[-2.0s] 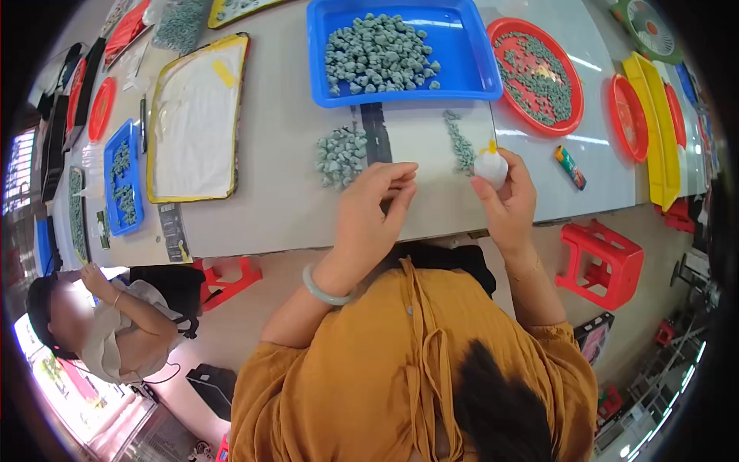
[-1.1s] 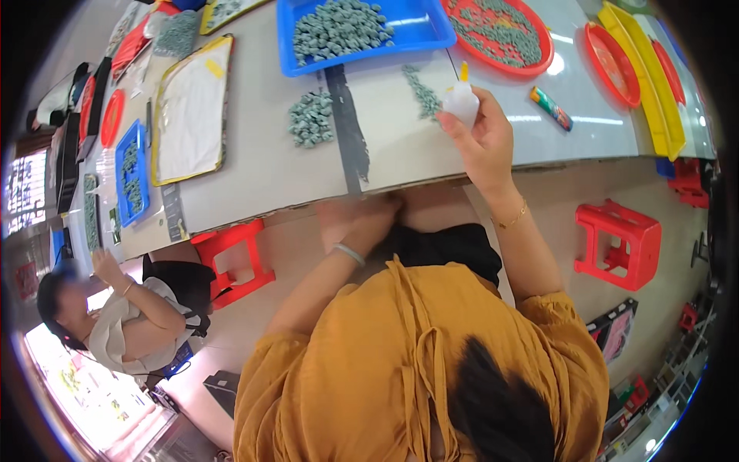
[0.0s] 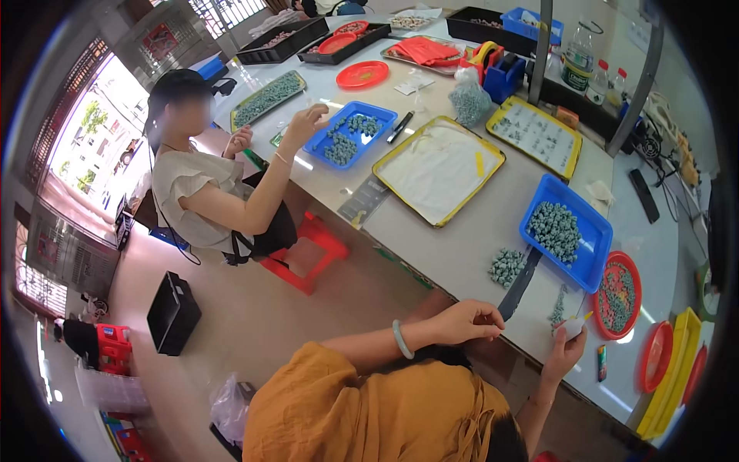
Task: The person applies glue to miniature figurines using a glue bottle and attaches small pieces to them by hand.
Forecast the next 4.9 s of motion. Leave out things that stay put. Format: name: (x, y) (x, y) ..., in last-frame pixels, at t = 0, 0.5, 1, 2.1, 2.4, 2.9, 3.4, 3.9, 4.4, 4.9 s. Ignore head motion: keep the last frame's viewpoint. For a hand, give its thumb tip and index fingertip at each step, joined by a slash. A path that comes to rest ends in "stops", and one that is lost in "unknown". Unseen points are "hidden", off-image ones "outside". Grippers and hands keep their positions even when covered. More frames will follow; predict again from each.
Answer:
white glue bottle with yellow nozzle: (572, 328) (574, 323) (574, 320) (562, 330) (564, 335) (562, 329) (561, 330) (560, 330) (563, 331) (591, 323)
left hand: (497, 332)/(500, 329) (491, 327)/(495, 323) (466, 316)/(471, 304) (524, 312)/(528, 301) stops
right hand: (566, 329)/(573, 320) (563, 325)/(570, 317) (564, 322)/(574, 311) (547, 333)/(563, 322) (563, 343)/(568, 328) (565, 342)/(565, 325) (565, 344)/(564, 326) (564, 344)/(563, 326) (567, 341)/(570, 326) (582, 338)/(600, 337)

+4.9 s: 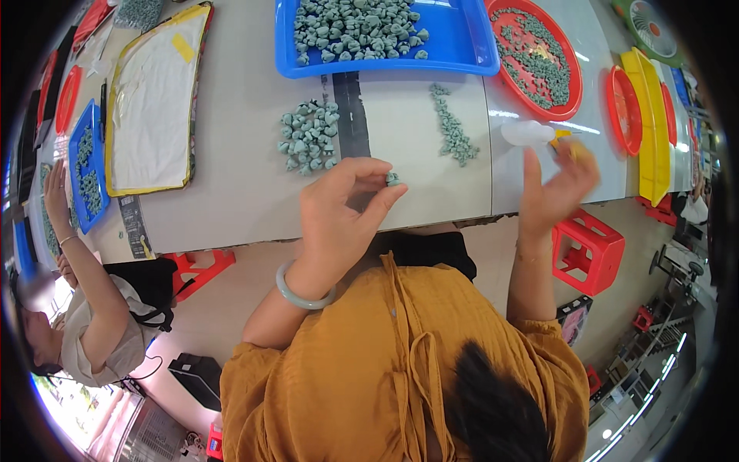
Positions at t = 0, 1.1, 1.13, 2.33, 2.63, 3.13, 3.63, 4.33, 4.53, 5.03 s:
white glue bottle with yellow nozzle: (525, 134) (525, 134) (525, 134) (525, 134) (525, 134) (525, 134) (525, 134) (525, 134) (525, 134) (513, 166)
miniature gray-green figurine: (393, 178) (395, 178) (396, 177) (400, 183) (398, 182) (394, 192) (384, 156) hidden hidden hidden
tiny gray-green attachment piece: hidden (440, 135) (438, 138) (403, 181) (401, 182) (396, 192) (385, 156) hidden hidden hidden
left hand: (398, 188)/(384, 172) (402, 187)/(387, 169) (402, 187)/(387, 169) (397, 190)/(393, 179) (395, 195)/(393, 178) (384, 189)/(391, 182) (379, 171)/(376, 148) (279, 126)/(290, 110) (250, 122)/(255, 109) (394, 171)/(401, 161)
right hand: (520, 149)/(552, 140) (440, 136)/(453, 128) (443, 138)/(455, 130) (409, 180)/(427, 159) (406, 188)/(437, 178) (410, 193)/(431, 196) (414, 189)/(435, 187) (424, 190)/(440, 184) (517, 184)/(549, 180) (484, 171)/(494, 144)

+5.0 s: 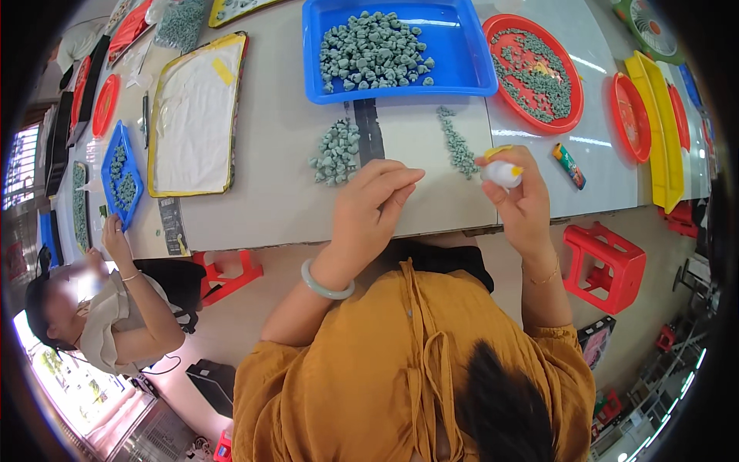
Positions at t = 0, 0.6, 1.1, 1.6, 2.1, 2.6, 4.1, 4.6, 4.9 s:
white glue bottle with yellow nozzle: (501, 173) (485, 184) (485, 185) (485, 184) (487, 185) (537, 147) (530, 145) stops
left hand: (405, 184)/(410, 175) (413, 194)/(408, 177) (417, 194)/(407, 178) (416, 194)/(408, 178) (415, 195)/(407, 179) (413, 194)/(408, 179) (410, 193)/(405, 176) (407, 192)/(402, 175) unknown
right hand: (485, 182)/(493, 158) (501, 191)/(488, 176) (502, 188)/(488, 182) (502, 191)/(487, 177) (502, 193)/(488, 178) (521, 156)/(538, 136) (448, 167)/(445, 161) (437, 172)/(431, 161) (450, 198)/(443, 192)

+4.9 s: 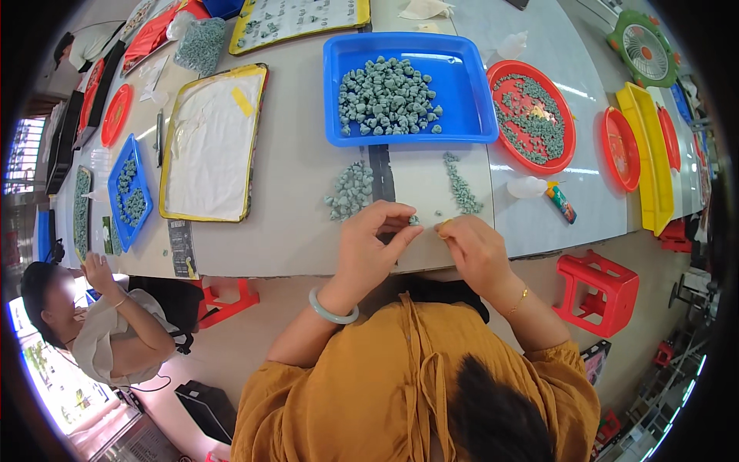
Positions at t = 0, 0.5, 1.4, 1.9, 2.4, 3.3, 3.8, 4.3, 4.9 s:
miniature gray-green figurine: (413, 219) (413, 220) (416, 223) (420, 228) (414, 219) (429, 202) (425, 205) (427, 207) (421, 214)
tiny gray-green attachment piece: (438, 214) (438, 211) (421, 223) (422, 227) (417, 219) hidden hidden hidden hidden
right hand: (452, 236)/(447, 231) (446, 216)/(444, 207) (430, 226)/(438, 213) (423, 229)/(443, 208) (421, 224)/(445, 219) (438, 205)/(459, 196) (431, 209)/(453, 199) (428, 218)/(452, 197) (423, 228)/(448, 206)

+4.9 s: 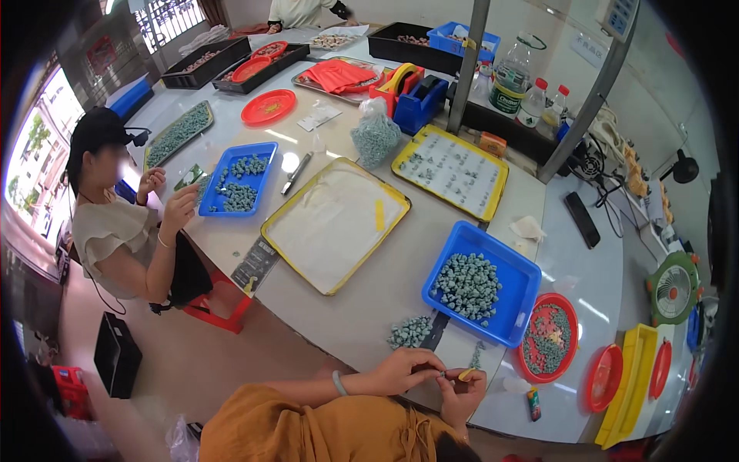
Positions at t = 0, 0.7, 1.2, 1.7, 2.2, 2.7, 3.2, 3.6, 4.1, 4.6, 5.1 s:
left hand: (436, 377)/(443, 371) (437, 372)/(445, 367) (440, 371)/(456, 365) (438, 378)/(458, 373) (434, 369)/(453, 361) (440, 372)/(453, 361) (440, 373)/(452, 362) (443, 371)/(451, 363) (446, 367)/(453, 359) (451, 377)/(458, 372) (437, 388)/(448, 380)
right hand: (437, 382)/(462, 377) (441, 377)/(464, 374) (446, 373)/(467, 370) (444, 379)/(464, 374) (444, 378)/(465, 372) (478, 324)/(490, 309) (501, 361)/(546, 334) (426, 418)/(447, 427) (441, 370)/(465, 359) (401, 394)/(426, 396) (371, 381)/(389, 383)

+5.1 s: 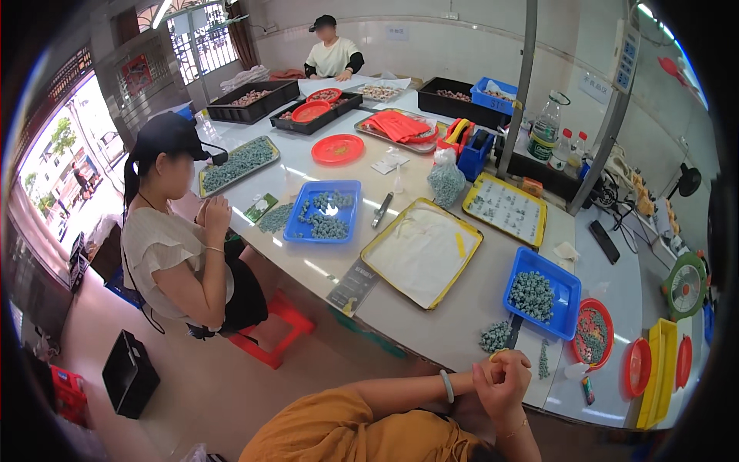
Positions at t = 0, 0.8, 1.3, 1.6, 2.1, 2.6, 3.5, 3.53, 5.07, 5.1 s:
left hand: (517, 375)/(523, 368) (494, 361)/(509, 327) (502, 360)/(512, 334) (506, 360)/(512, 334) (506, 354)/(514, 334) (504, 351)/(513, 333) (479, 350)/(482, 343) (478, 350)/(482, 343) (498, 370)/(499, 363) (499, 368)/(500, 361)
right hand: (476, 368)/(495, 363) (490, 370)/(503, 366) (497, 366)/(510, 360) (528, 368)/(548, 366) (511, 367)/(527, 363) (505, 365)/(515, 358) (506, 365)/(516, 358) (506, 365)/(516, 358) (538, 357)/(540, 352) (539, 355)/(541, 351)

